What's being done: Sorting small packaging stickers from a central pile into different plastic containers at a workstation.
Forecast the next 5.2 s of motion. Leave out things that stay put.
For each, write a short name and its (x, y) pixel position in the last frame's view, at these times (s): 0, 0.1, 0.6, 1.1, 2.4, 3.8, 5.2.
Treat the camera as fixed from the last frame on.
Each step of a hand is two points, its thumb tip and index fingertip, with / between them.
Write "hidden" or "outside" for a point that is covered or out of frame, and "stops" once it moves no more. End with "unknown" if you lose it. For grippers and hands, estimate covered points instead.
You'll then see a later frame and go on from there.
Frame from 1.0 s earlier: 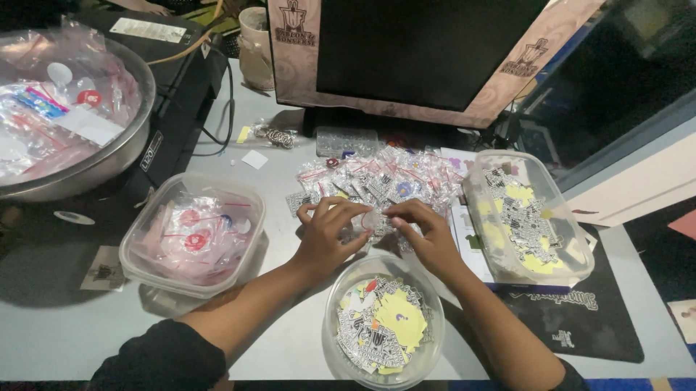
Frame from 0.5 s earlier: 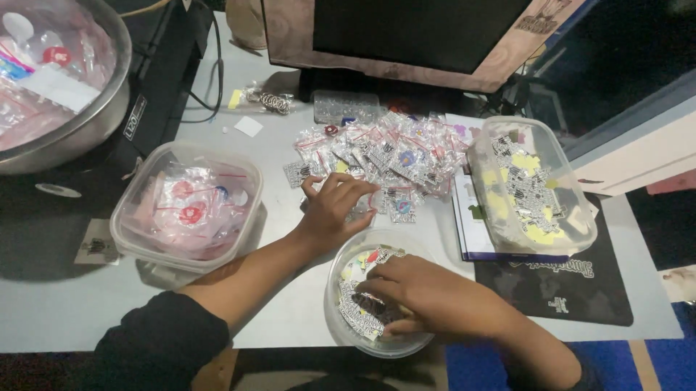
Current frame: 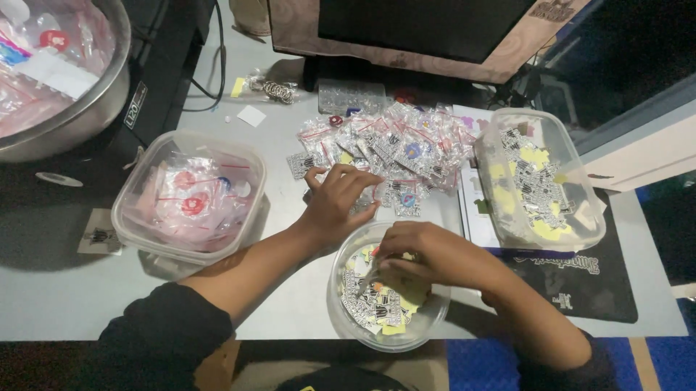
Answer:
small clear zip bag with red seal: (367, 197) (368, 196) (385, 184) (387, 183) (384, 187) (409, 194) hidden
black and white sticker: (367, 279) (376, 262) (413, 176) hidden hidden hidden hidden
left hand: (376, 204)/(380, 182) (376, 203)/(380, 181) (377, 200)/(378, 172) (377, 200)/(380, 171) (383, 204)/(387, 176) (378, 197)/(381, 166) (380, 202)/(384, 171)
right hand: (386, 267)/(381, 265) (386, 254)/(380, 255) (400, 181)/(400, 165) (393, 182)/(390, 178) (381, 189)/(381, 186) (363, 286)/(360, 261) (382, 190)/(386, 183)

